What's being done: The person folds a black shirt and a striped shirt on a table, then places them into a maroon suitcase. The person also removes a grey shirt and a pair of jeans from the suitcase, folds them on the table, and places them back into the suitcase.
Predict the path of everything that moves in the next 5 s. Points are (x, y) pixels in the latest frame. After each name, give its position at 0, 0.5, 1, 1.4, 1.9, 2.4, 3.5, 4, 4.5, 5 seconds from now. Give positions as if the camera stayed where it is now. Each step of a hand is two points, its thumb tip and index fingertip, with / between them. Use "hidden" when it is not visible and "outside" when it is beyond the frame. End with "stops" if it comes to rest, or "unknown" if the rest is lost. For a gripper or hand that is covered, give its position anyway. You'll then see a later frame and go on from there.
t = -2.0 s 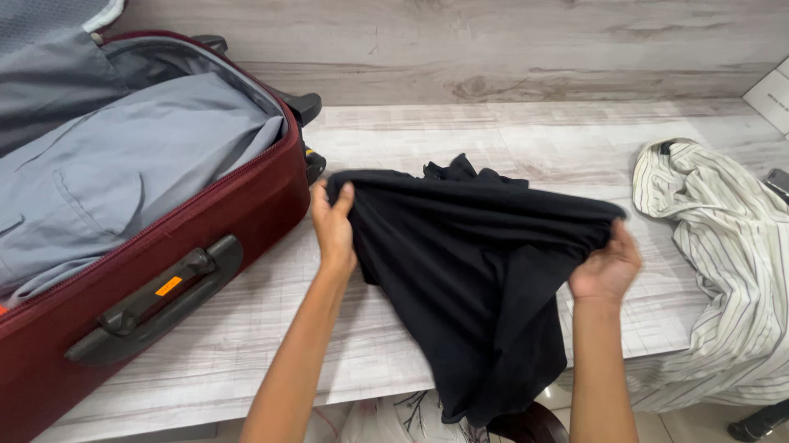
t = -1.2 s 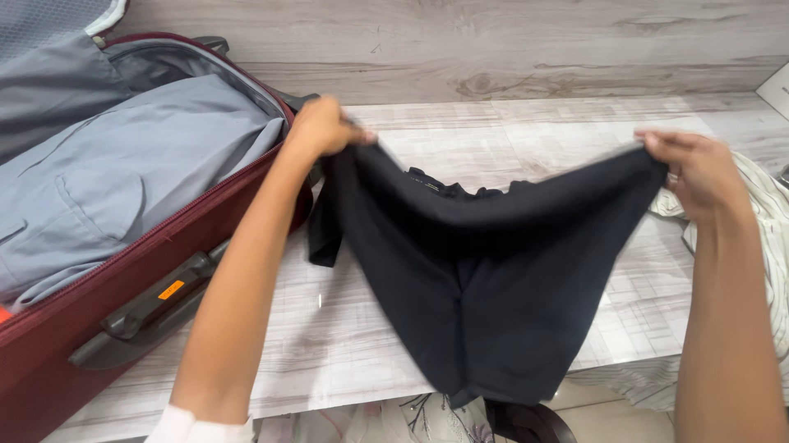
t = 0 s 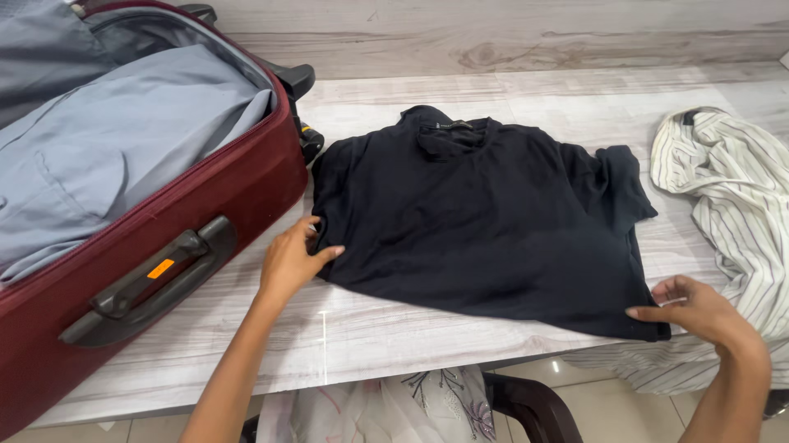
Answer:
black t-shirt: (481, 228) (474, 226) (499, 214) (516, 211) (497, 217) (509, 215) (443, 195) (432, 195) (414, 244) (425, 203)
left hand: (340, 249)/(312, 218) (348, 177)/(348, 185) (359, 130)/(332, 115) (366, 142)/(315, 92) (357, 152)/(352, 149) (463, 228)/(464, 206) (365, 238)/(351, 204) (354, 220)/(359, 200) (318, 308)/(353, 269) (365, 182)/(353, 190)
right hand: (636, 315)/(662, 299) (634, 194)/(644, 199) (729, 206)/(720, 189) (750, 219)/(753, 196) (630, 205)/(617, 179) (494, 268)/(507, 235) (363, 222)/(380, 196) (424, 274)/(454, 225) (494, 336)/(471, 289) (492, 177)/(500, 166)

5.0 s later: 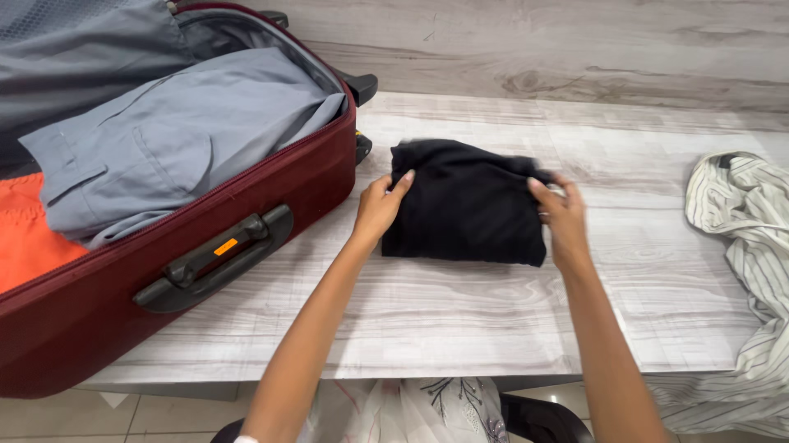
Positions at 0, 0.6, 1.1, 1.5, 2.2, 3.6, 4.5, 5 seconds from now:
black t-shirt: (466, 207) (467, 209) (461, 215) (457, 235) (376, 237) outside outside outside
left hand: (410, 181)/(397, 190) (426, 188)/(407, 193) (477, 225)/(448, 189) (458, 235)/(420, 203) (294, 247)/(303, 226) outside outside outside
right hand: (535, 186)/(542, 177) (534, 178)/(534, 165) (471, 216)/(486, 191) (474, 234)/(493, 205) (434, 198)/(432, 171) outside outside (78, 374)/(13, 347)

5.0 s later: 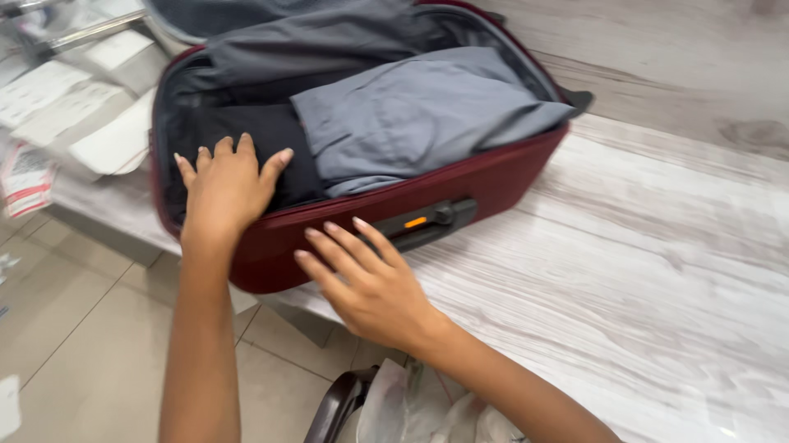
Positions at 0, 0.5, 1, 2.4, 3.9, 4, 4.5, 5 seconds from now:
left hand: (292, 149)/(247, 128) (711, 346)/(696, 309) (709, 376)/(701, 324) (629, 208)/(620, 186) (725, 260)/(715, 226) (714, 215)/(713, 177) (711, 189)/(694, 149) (643, 312)/(615, 299)
right hand: (333, 287)/(310, 252) (739, 367)/(769, 350) outside outside outside outside outside (745, 379)/(769, 389)

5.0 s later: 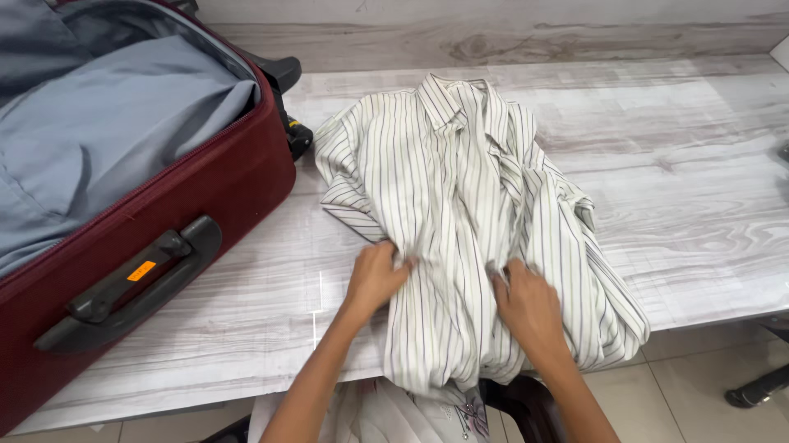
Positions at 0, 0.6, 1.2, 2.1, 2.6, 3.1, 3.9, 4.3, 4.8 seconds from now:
white striped button-up shirt: (475, 240) (450, 261) (456, 266) stops
left hand: (417, 258)/(398, 255) (377, 251)/(378, 251) (435, 217)/(420, 215) (442, 201)/(441, 199) (440, 189)/(444, 186) (441, 193)/(446, 187) (438, 193)/(432, 174) (439, 190)/(435, 171) (438, 200)/(436, 186)
right hand: (495, 277)/(512, 276) (501, 251)/(506, 242) (521, 157)/(512, 168) (503, 180)/(497, 180) (456, 199)/(456, 186) (461, 194)/(453, 189) (450, 198)/(449, 193) (451, 197)/(449, 193) (485, 186)/(481, 182)

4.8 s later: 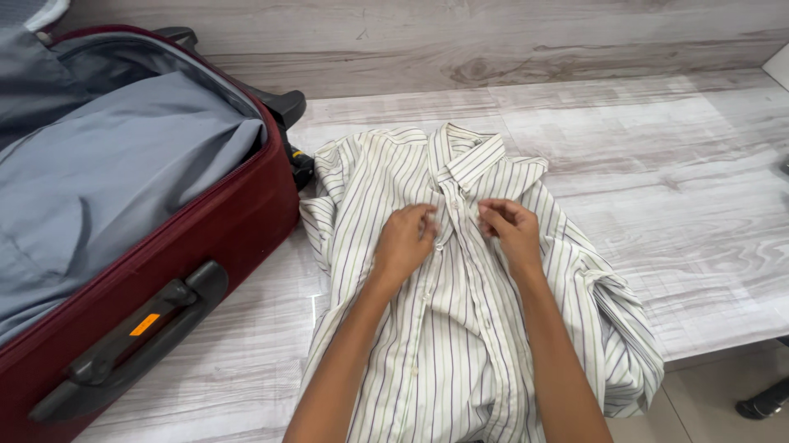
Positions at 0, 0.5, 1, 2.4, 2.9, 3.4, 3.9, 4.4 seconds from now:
left hand: (438, 225)/(435, 210) (436, 259)/(432, 256) (443, 251)/(446, 248) (442, 257)/(444, 252) (443, 258)/(434, 242) (437, 257)/(430, 237) (441, 258)/(429, 240) (444, 259)/(438, 245)
right hand: (485, 208)/(480, 205) (464, 260)/(469, 255) (456, 261)/(461, 246) (459, 263)/(456, 256) (446, 271)/(448, 257) (450, 263)/(451, 258) (458, 261)/(452, 260) (460, 258)/(456, 260)

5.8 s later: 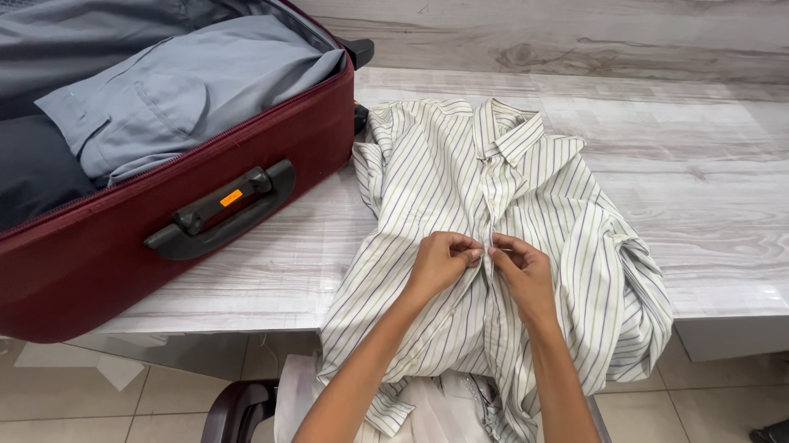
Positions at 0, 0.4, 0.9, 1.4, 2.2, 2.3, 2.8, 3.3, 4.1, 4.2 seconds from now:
white striped button-up shirt: (491, 246) (487, 244) (480, 247) (482, 251) (488, 245) (487, 244) (485, 249) (492, 228) (480, 206) (479, 208)
left hand: (476, 251)/(477, 248) (467, 259)/(467, 246) (468, 260)/(465, 252) (466, 265)/(463, 251) (460, 315)/(456, 298) (460, 312)/(459, 295) (453, 315)/(452, 301) (467, 264)/(467, 242) (451, 198)/(452, 195) (453, 199)/(452, 194)
right hand: (492, 250)/(491, 237) (482, 269)/(486, 247) (473, 273)/(486, 247) (477, 269)/(504, 262) (476, 308)/(483, 292) (478, 316)/(483, 299) (464, 320)/(484, 309) (478, 257)/(484, 255) (473, 191)/(484, 193) (465, 201)/(477, 199)

